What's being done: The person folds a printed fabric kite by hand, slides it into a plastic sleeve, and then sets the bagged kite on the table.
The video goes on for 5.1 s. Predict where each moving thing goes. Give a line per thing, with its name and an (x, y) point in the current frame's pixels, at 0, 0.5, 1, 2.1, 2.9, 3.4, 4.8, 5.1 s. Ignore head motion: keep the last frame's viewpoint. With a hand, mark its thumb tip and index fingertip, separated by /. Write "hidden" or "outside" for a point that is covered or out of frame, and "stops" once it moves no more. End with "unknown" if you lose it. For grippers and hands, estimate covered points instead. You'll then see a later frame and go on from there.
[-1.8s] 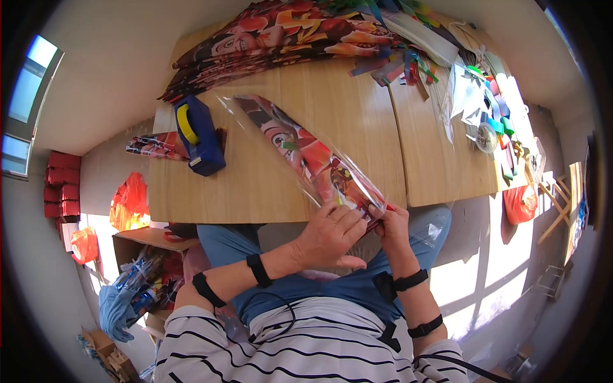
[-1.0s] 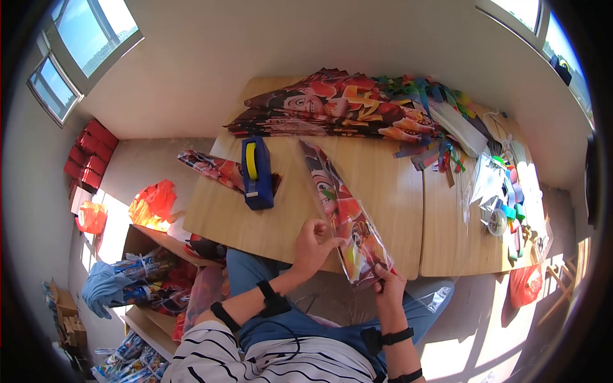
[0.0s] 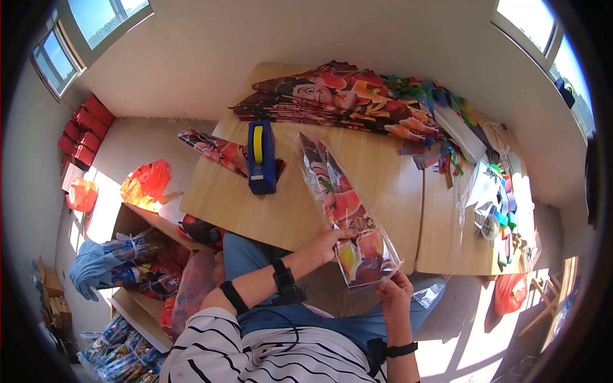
folded printed kite in clear sleeve: (346, 209) (347, 209) (340, 204) (337, 189) (340, 195) (340, 196) (333, 194) (331, 193)
left hand: (354, 232)/(353, 218) (358, 234)/(359, 225) (353, 230)/(351, 221) (350, 236)/(348, 217) (361, 231)/(366, 203) (362, 232)/(367, 203) (347, 205)/(338, 175) (337, 193)/(322, 163)
right hand: (383, 280)/(386, 269) (379, 263)/(382, 261) (377, 251)/(378, 255) (356, 256)/(363, 230) (402, 246)/(400, 256) (405, 256)/(406, 259) (353, 249)/(365, 220) (352, 248)/(365, 220)

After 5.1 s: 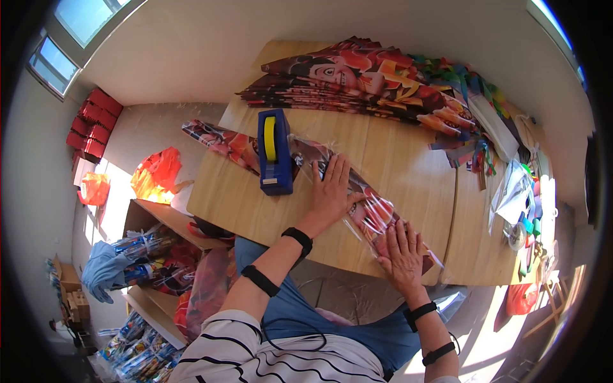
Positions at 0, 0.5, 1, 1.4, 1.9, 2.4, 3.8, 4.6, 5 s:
folded printed kite in clear sleeve: (356, 196) (359, 197) (360, 199) (364, 193) (364, 191) (364, 186) (358, 181) (354, 179) (354, 179)
left hand: (363, 196)/(346, 161) (360, 185)/(357, 175) (337, 152)/(335, 146) (384, 226)/(390, 199) (373, 219)/(375, 186) (372, 219)/(371, 185) (225, 165)/(223, 168) (254, 147)/(240, 151) (251, 156)/(241, 151)

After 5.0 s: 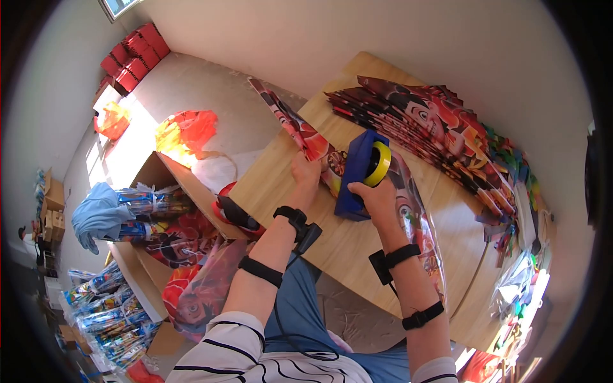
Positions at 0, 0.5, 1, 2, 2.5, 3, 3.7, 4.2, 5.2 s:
folded printed kite in clear sleeve: (414, 222) (414, 222) (414, 222) (413, 237) (444, 145) (434, 132) (390, 191) (385, 188) (400, 142)
folded red printed kite: (308, 139) (219, 128) (217, 138) (292, 185) (324, 181) (351, 178) (362, 173) (365, 164) (323, 219)
blue tape dispenser: (363, 173) (351, 175) (317, 167) stops
left hand: (323, 165)/(313, 155) (232, 139)/(221, 132) (217, 152)/(210, 133) (291, 204)/(288, 175) (325, 217)/(325, 187) (350, 223)/(351, 196) (365, 203)/(364, 182) (371, 197)/(368, 173) (346, 200)/(343, 213)
right hand: (354, 184)/(366, 182) (344, 188)/(365, 183) (363, 196)/(385, 183) (439, 272)/(445, 267) (458, 169)/(462, 161) (443, 152)/(444, 147) (410, 223)/(413, 218) (408, 225)/(410, 220) (454, 187)/(457, 178)

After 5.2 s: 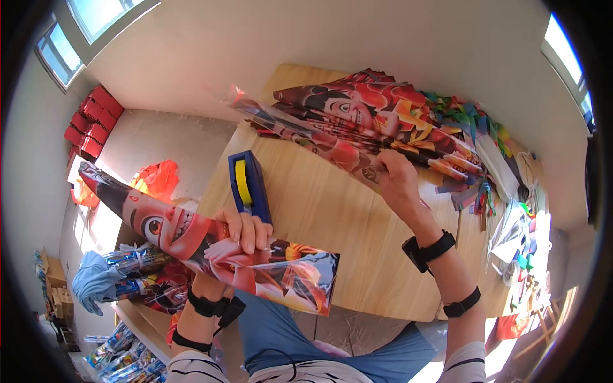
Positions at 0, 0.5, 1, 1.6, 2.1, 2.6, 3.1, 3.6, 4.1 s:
folded printed kite in clear sleeve: (321, 144) (371, 105) (386, 121) stops
folded red printed kite: (211, 247) (217, 232) (326, 201) (353, 244) (363, 244) (366, 248) (381, 255) (378, 255) (370, 250)
empty clear plastic sleeve: (493, 263) (493, 263) (493, 263) (493, 263) (493, 263) (493, 263) (493, 263) (489, 276) (461, 243)
left hand: (224, 227)/(232, 237) (236, 233)/(255, 241) (338, 248)/(339, 231) (354, 265)/(351, 254) (377, 368)/(381, 346) unknown
right hand: (382, 172)/(381, 162) (402, 104)/(400, 100) (393, 236)/(377, 238) (383, 289)/(385, 279) (391, 285)/(397, 277) (402, 283)/(404, 277) (409, 284)/(419, 278) (462, 314)/(475, 314) (476, 243)/(474, 247)

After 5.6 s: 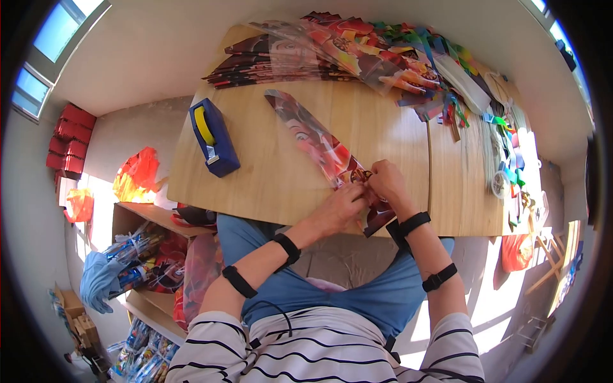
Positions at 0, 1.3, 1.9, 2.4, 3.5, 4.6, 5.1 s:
folded red printed kite: (331, 161) (413, 181) (417, 197) (398, 197) (437, 206) (425, 198) (443, 208)
empty clear plastic sleeve: (306, 110) (318, 123) (362, 139) (362, 139) (355, 157) (323, 157) (319, 163)
left hand: (357, 218)/(368, 204) (320, 179)/(321, 177) (338, 186)/(331, 174) (398, 235)/(394, 222) (343, 235)/(354, 219) (316, 191)/(315, 185) (315, 202)/(314, 195)
right hand: (372, 180)/(374, 175) (442, 212)/(440, 206) (440, 232)/(437, 228) (409, 235)/(407, 229) (427, 253)/(430, 239) (411, 257)/(417, 235) (426, 266)/(431, 245)

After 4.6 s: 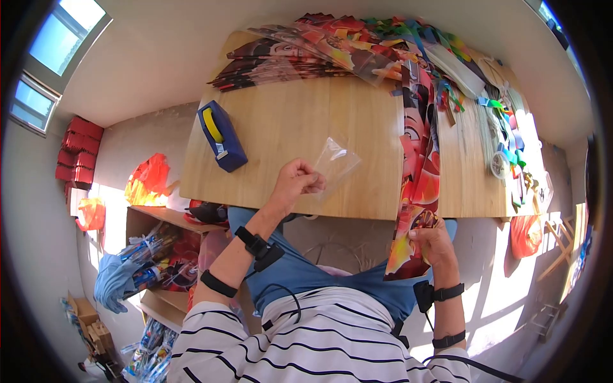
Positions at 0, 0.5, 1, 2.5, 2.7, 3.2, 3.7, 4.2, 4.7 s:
folded red printed kite: (420, 177) (438, 186) (452, 203) (390, 165) (406, 167) (413, 165) (416, 162) (449, 158) (414, 147)
empty clear plastic sleeve: (316, 139) (312, 144) (343, 157) (341, 165) (342, 165) (350, 164) (344, 159) (345, 165) (346, 164)
left hand: (317, 177)/(315, 171) (317, 187)/(316, 181) (360, 209)/(351, 196) (363, 203)/(360, 204) (346, 204)/(341, 210) (347, 196)/(348, 190) (345, 185)/(341, 178) (347, 178)/(342, 174) (359, 173)/(356, 171)
right hand: (411, 234)/(415, 213) (426, 242)/(430, 222) (441, 257)/(444, 240) (385, 210)/(384, 194) (397, 206)/(400, 192) (400, 208)/(404, 192) (401, 210)/(405, 195) (424, 220)/(430, 204) (387, 218)/(389, 206)

